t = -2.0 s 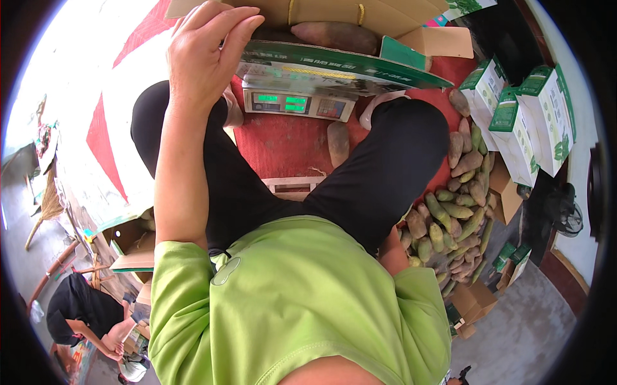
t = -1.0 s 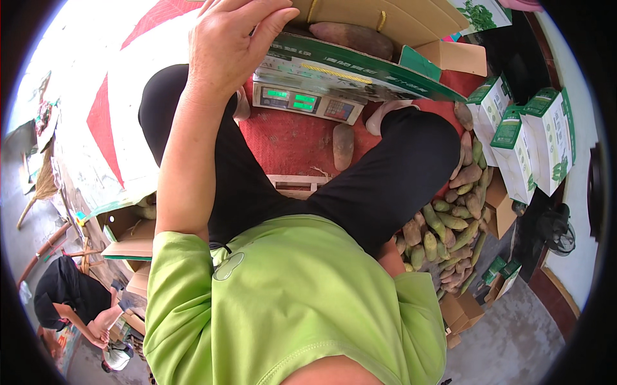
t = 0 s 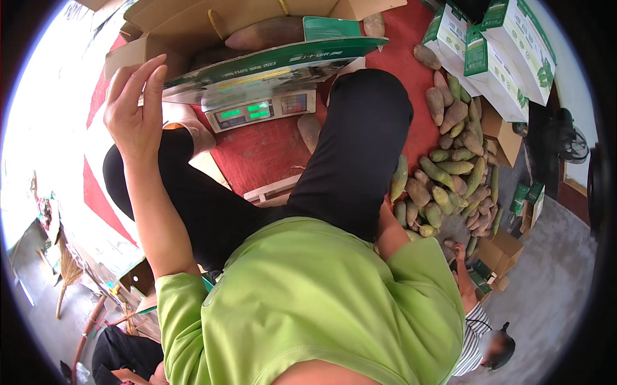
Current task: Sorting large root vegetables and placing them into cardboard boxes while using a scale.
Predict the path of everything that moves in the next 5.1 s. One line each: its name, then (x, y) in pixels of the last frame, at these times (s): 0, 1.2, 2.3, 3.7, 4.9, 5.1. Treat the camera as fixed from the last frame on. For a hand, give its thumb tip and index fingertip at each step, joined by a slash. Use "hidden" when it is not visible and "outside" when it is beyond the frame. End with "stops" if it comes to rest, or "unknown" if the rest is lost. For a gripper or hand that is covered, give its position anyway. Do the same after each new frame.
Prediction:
green and white cardboard gift box: (255, 53) (255, 53) (254, 47) (267, 43) (271, 40) (271, 37)
left hand: (164, 67)/(160, 59) (219, 81)/(207, 58) (219, 69)/(206, 52) (228, 78)/(217, 55) (217, 79)/(219, 74) (224, 77)/(225, 75)
right hand: (396, 195)/(391, 195) (396, 8)/outside (398, 20)/(394, 15) outside outside outside

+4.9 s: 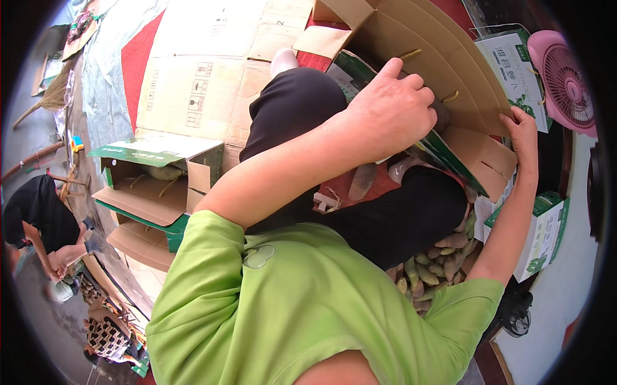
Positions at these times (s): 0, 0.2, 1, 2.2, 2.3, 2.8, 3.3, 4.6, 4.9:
green and white cardboard gift box: (419, 106) (419, 102) (385, 38) (151, 121) stops
left hand: (404, 122)/(408, 120) (408, 125)/(407, 123) (301, 41)/(307, 46) (108, 154)/(108, 140) (114, 144)/(115, 130) (224, 113)/(235, 97) (493, 343)/(494, 358) (426, 145)/(436, 143) (420, 147)/(432, 144)
right hand: (503, 115)/(502, 113) (504, 114)/(503, 111) (501, 9)/(509, 12) (173, 66)/(181, 61) (198, 40)/(204, 37) (464, 93)/(461, 90) (468, 195)/(467, 193) (509, 233)/(512, 247) (498, 246)/(500, 252)

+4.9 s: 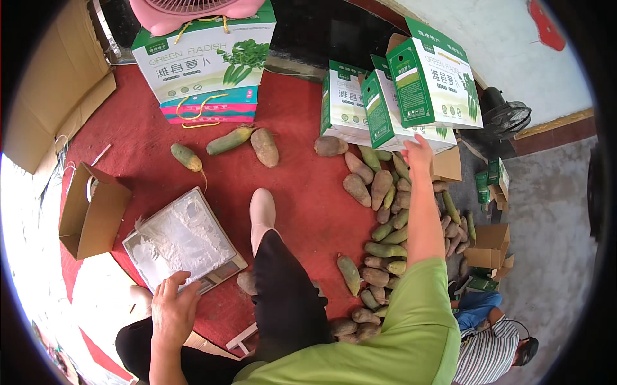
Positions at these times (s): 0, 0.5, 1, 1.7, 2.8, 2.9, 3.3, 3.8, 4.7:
green and white cardboard gift box: (436, 82) (434, 80) (433, 89) (429, 87) (449, 97) (430, 94) (219, 231) (103, 365) (147, 295)
left hand: (197, 299)/(196, 286) (191, 300)/(191, 286) (191, 302)/(189, 288) (187, 296)/(185, 283) (179, 310)/(178, 298) (176, 314)/(175, 302) (152, 323)/(112, 301) (127, 348)/(122, 348) (144, 337)/(143, 333)
right hand: (407, 145)/(417, 139) (408, 86)/(420, 69) (437, 135)/(443, 114) (377, 81)/(396, 74) (470, 94)/(471, 90) (496, 106)/(491, 100) (506, 172)/(486, 161) (210, 199)/(223, 226) (264, 229)/(259, 216)

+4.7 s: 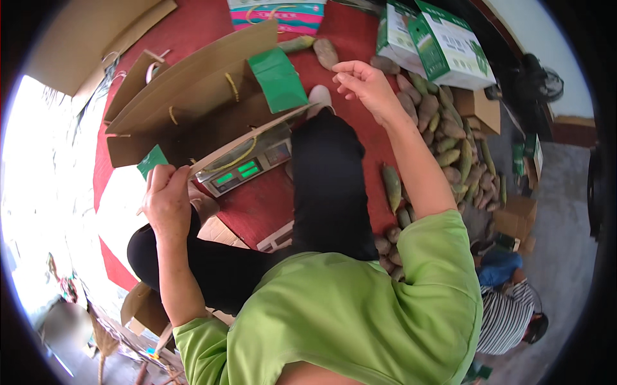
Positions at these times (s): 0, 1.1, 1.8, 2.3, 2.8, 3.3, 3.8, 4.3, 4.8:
green and white cardboard gift box: (212, 116) (219, 113) (211, 124) (201, 129) (198, 131) (203, 130) (218, 117) (218, 114) (209, 121)
large brownish-green radish: hidden (355, 201) (370, 142) (198, 90) hidden hidden hidden (219, 136) (219, 136)
left hand: (184, 179)/(186, 170) (184, 184)/(188, 169) (192, 184)/(198, 168) (196, 180)/(197, 177) (207, 184)/(208, 176) (192, 178)/(196, 169) (186, 177)/(190, 164) (190, 185)/(194, 168) (190, 183)/(194, 167)
right hand: (340, 75)/(334, 70) (347, 202)/(365, 185) (364, 147)/(381, 128) (216, 106)/(195, 56) (218, 155)/(202, 130) (181, 75)/(173, 54) (339, 172)/(345, 163) (303, 160)/(310, 149) (337, 182)/(343, 172)

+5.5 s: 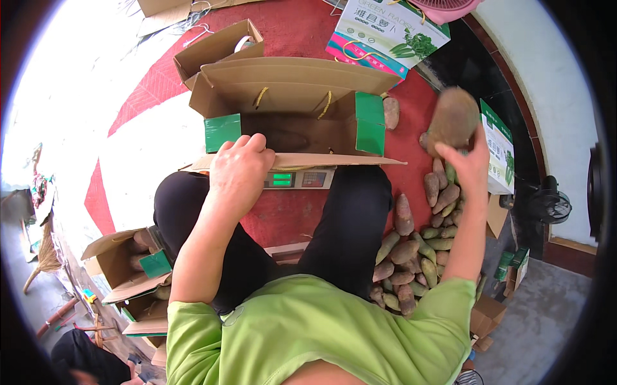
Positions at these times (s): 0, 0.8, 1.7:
green and white cardboard gift box: (292, 117) (292, 117) (308, 118)
left hand: (259, 166)/(262, 163) (253, 163)/(263, 155) (244, 154)/(255, 145)
right hand: (441, 143)/(464, 112) (309, 107)/(308, 79) (391, 251)/(396, 253)

